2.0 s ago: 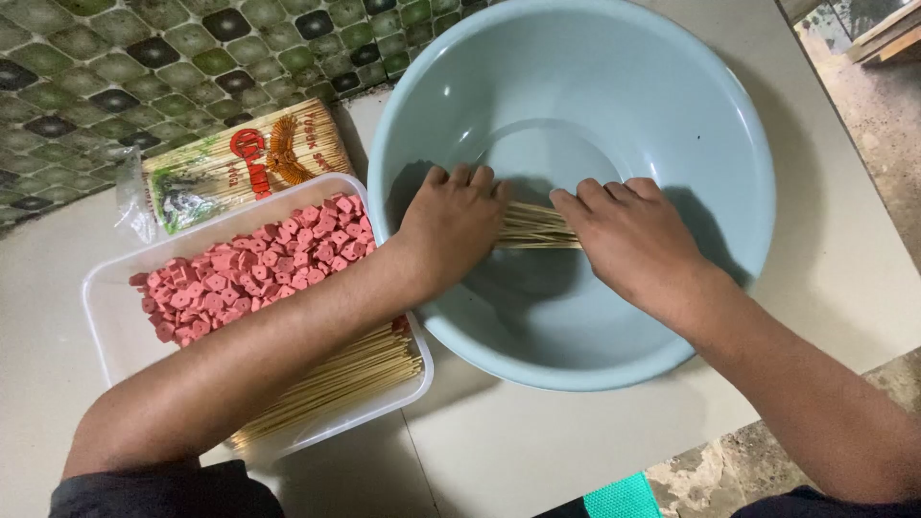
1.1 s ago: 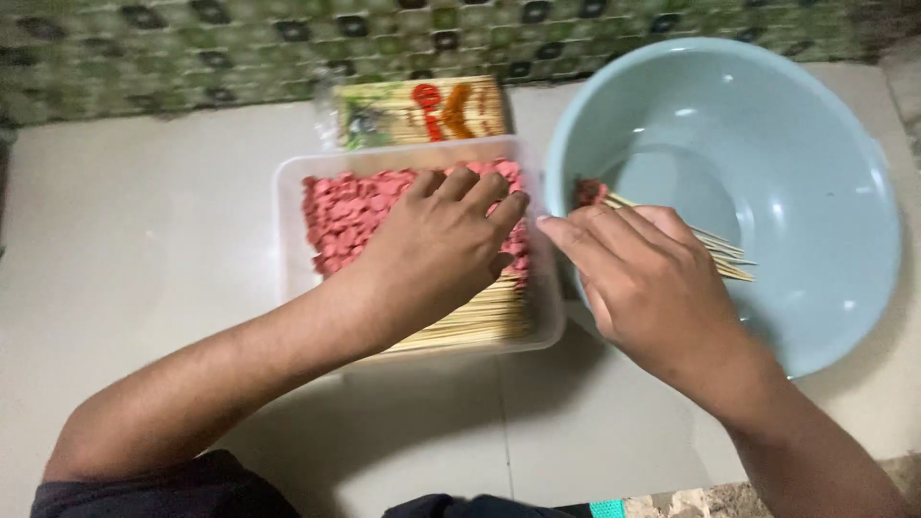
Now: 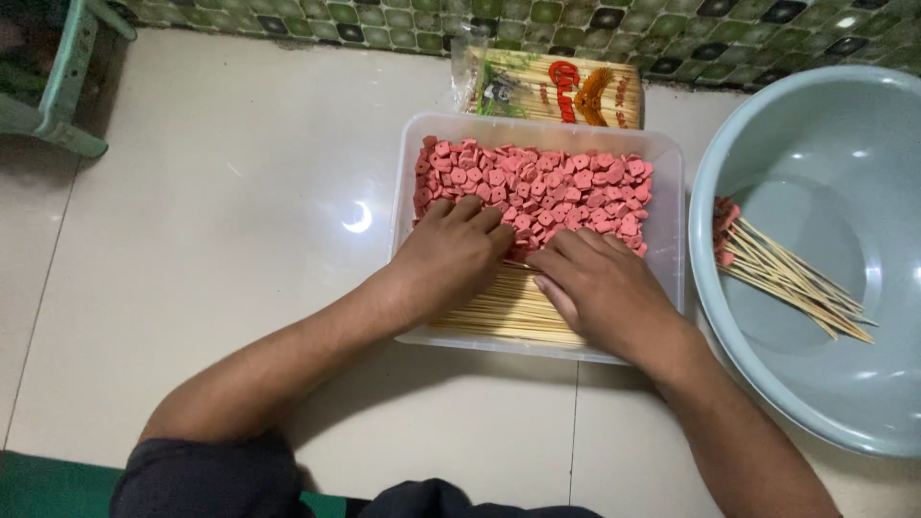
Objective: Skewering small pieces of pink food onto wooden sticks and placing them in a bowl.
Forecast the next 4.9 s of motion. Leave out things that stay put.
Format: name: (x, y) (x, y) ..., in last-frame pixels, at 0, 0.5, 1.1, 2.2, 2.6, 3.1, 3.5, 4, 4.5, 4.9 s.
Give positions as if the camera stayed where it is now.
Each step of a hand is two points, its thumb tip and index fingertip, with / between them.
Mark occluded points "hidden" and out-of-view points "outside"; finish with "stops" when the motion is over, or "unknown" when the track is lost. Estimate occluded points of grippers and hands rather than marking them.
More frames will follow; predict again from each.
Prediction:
wooden skewer: (576, 278) (581, 264) (599, 265) (598, 275) (602, 271) (602, 273) (600, 272) (599, 259) (595, 239) (583, 242)
left hand: (490, 251)/(497, 239) (471, 235)/(473, 220) (480, 249)/(484, 245) (459, 250)/(480, 244) (457, 250)/(478, 241) (456, 255)/(479, 245) (462, 254)/(479, 246) (467, 254)/(480, 247) (480, 227)/(488, 214) (475, 188)/(472, 180)
right hand: (542, 283)/(535, 264) (554, 263)/(534, 245) (571, 257)/(553, 240) (575, 270)/(553, 253) (583, 268)/(561, 253) (582, 271)/(564, 257) (571, 267)/(559, 252) (573, 249)/(555, 231) (570, 230)/(548, 207) (566, 240)/(543, 215)

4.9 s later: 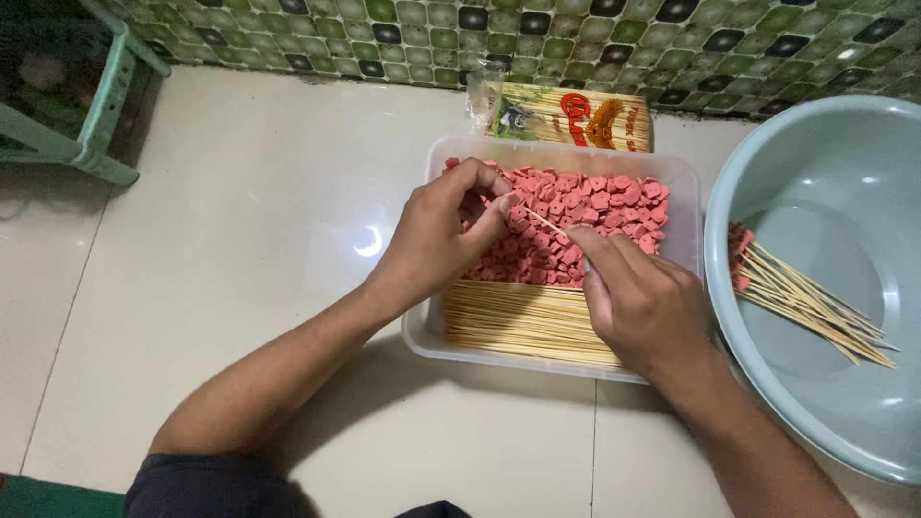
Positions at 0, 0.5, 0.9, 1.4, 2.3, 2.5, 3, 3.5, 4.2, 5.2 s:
wooden skewer: (612, 263) (609, 267) (609, 268) (595, 243) (574, 198) stops
small pink food slice: (511, 200) (516, 210) (517, 212) (491, 211) (484, 190) stops
left hand: (503, 205)/(501, 197) (509, 214)/(512, 204) (504, 219)/(510, 210) (470, 217)/(477, 204) (481, 230)/(500, 210) (504, 290)/(512, 269) (493, 272)/(504, 271) (498, 280)/(496, 278) (498, 297)/(495, 281) (472, 235)/(478, 234)
right hand: (594, 261)/(571, 234) (591, 261)/(570, 235) (589, 261)/(569, 237) (599, 252)/(578, 243) (584, 274)/(578, 231) (582, 296)/(578, 282) (585, 284)/(587, 286) (571, 306)/(581, 304) (556, 301)/(568, 300) (566, 261)/(572, 258)

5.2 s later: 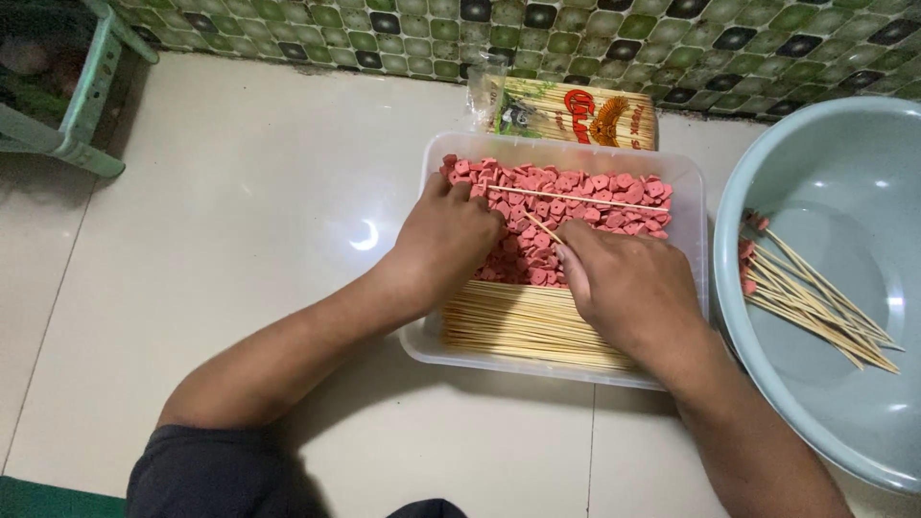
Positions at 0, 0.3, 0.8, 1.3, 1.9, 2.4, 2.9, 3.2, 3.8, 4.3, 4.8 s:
wooden skewer: (604, 276) (605, 275) (594, 278) (596, 278) (605, 266) (605, 221) (595, 184) (592, 183) (582, 180) (592, 185) (592, 185)
small pink food slice: hidden hidden (503, 209) (511, 215) (511, 220) (499, 208) (499, 178) (497, 176) (490, 173) (494, 174) (499, 176)
left hand: (475, 231)/(481, 230) (477, 229)/(482, 226) (482, 207)/(486, 200) (492, 220)/(495, 209) (485, 220)/(489, 215) (465, 212)/(473, 199) (478, 184)/(481, 169) (480, 177)/(480, 164) (471, 171)/(472, 153) (499, 206)/(489, 186) (509, 270)/(497, 237)
right hand: (569, 258)/(575, 255) (566, 258)/(573, 257) (567, 267)/(560, 250) (568, 268)/(555, 245) (567, 262)/(555, 237) (599, 233)/(586, 215) (595, 232)/(584, 187) (585, 241)/(582, 193) (577, 251)/(574, 201) (602, 263)/(590, 216) (605, 275)/(595, 238)

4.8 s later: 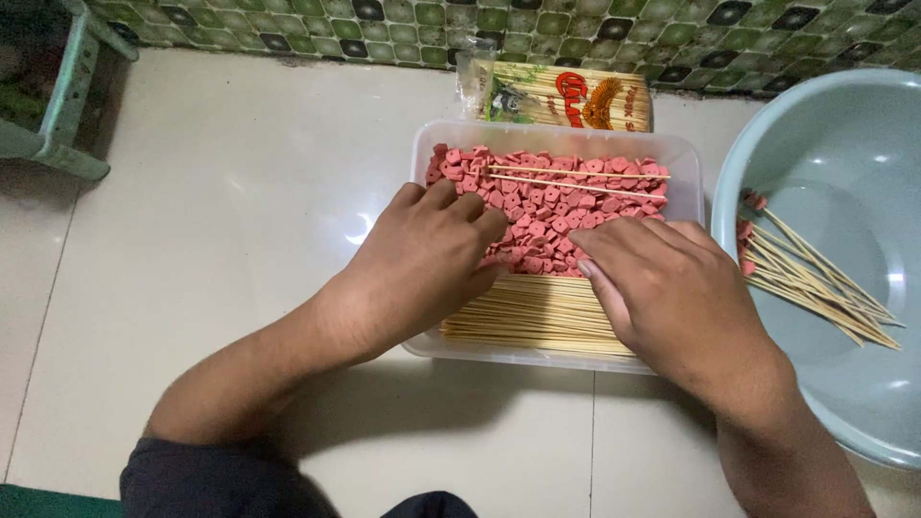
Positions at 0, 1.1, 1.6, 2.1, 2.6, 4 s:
left hand: (496, 267)/(483, 233) (477, 285)/(484, 279) (489, 286)/(494, 275) (494, 266)/(500, 251) (471, 243)/(476, 239) (487, 237)/(487, 231)
right hand: (593, 269)/(582, 231) (563, 310)/(570, 311) (553, 317)/(563, 314) (557, 296)/(546, 276) (570, 285)/(557, 268) (569, 283)/(554, 261)

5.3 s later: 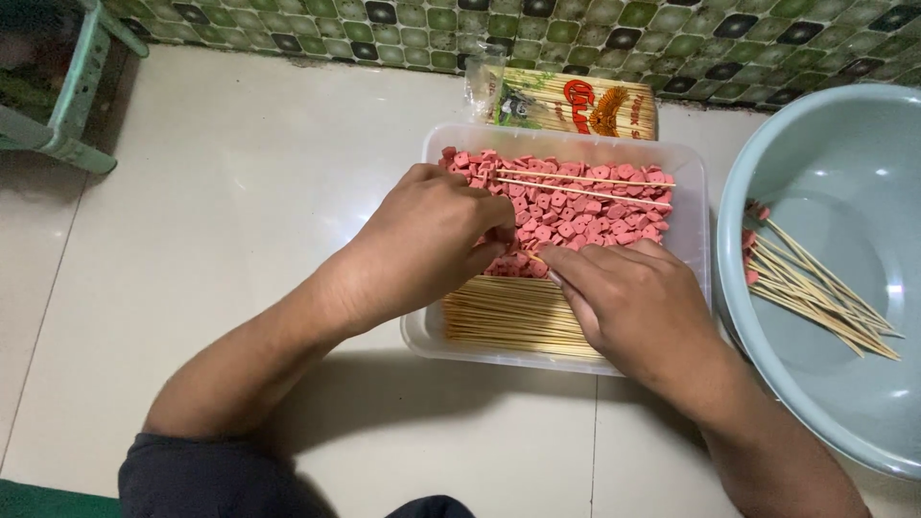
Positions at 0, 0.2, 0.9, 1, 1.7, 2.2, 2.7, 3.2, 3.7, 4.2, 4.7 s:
wooden skewer: (604, 285) (597, 265) (598, 179) (603, 176) (586, 193) (577, 198) stops
small pink food slice: (511, 242) (499, 238) (494, 169) (495, 167) (493, 211) (486, 205) (479, 200) stops
left hand: (491, 254)/(496, 245) (472, 239)/(472, 239) (474, 175)/(476, 157) (475, 172)/(476, 153) (488, 189)/(479, 184) (497, 232)/(483, 202) (501, 282)/(505, 268) (476, 288)/(490, 289) (479, 284)/(491, 287) (499, 258)/(501, 241) (481, 245)/(488, 233)
right hand: (569, 282)/(548, 262) (570, 269)/(554, 247) (590, 232)/(589, 174) (590, 229)/(591, 169) (585, 236)/(576, 185) (581, 248)/(574, 221) (560, 301)/(564, 298) (549, 309)/(561, 306) (548, 312)/(559, 306) (562, 295)/(561, 284) (570, 296)/(542, 263)

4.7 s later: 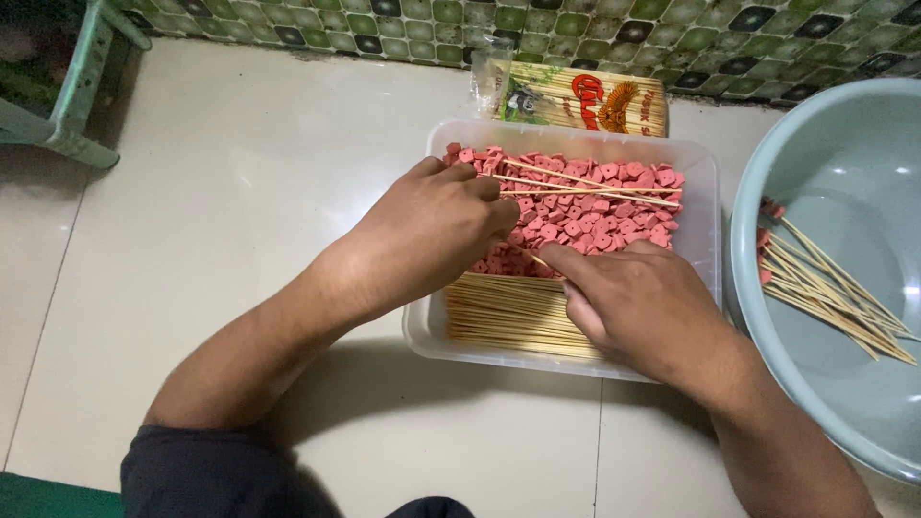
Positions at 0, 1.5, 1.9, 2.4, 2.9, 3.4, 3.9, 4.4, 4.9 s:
wooden skewer: (604, 298) (608, 273) (607, 278) (607, 285) (607, 284) (604, 287) (602, 288) (604, 287) (612, 295)
small pink food slice: hidden hidden hidden (509, 210) (521, 218) (523, 223) (517, 231) (519, 235) (522, 245)
left hand: (487, 238)/(493, 225) (487, 260)/(498, 246) (486, 257)/(482, 263) (494, 207)/(491, 208) (499, 217)/(498, 223) (504, 219)/(499, 221) (494, 219)/(496, 225) (496, 224)/(488, 234) (495, 225)/(492, 239)
right hand: (577, 291)/(548, 257) (584, 259)/(573, 228) (585, 262)/(577, 236) (583, 270)/(572, 245) (581, 268)/(571, 241) (574, 269)/(564, 241) (572, 271)/(562, 243) (573, 267)/(563, 248) (576, 272)/(556, 253)

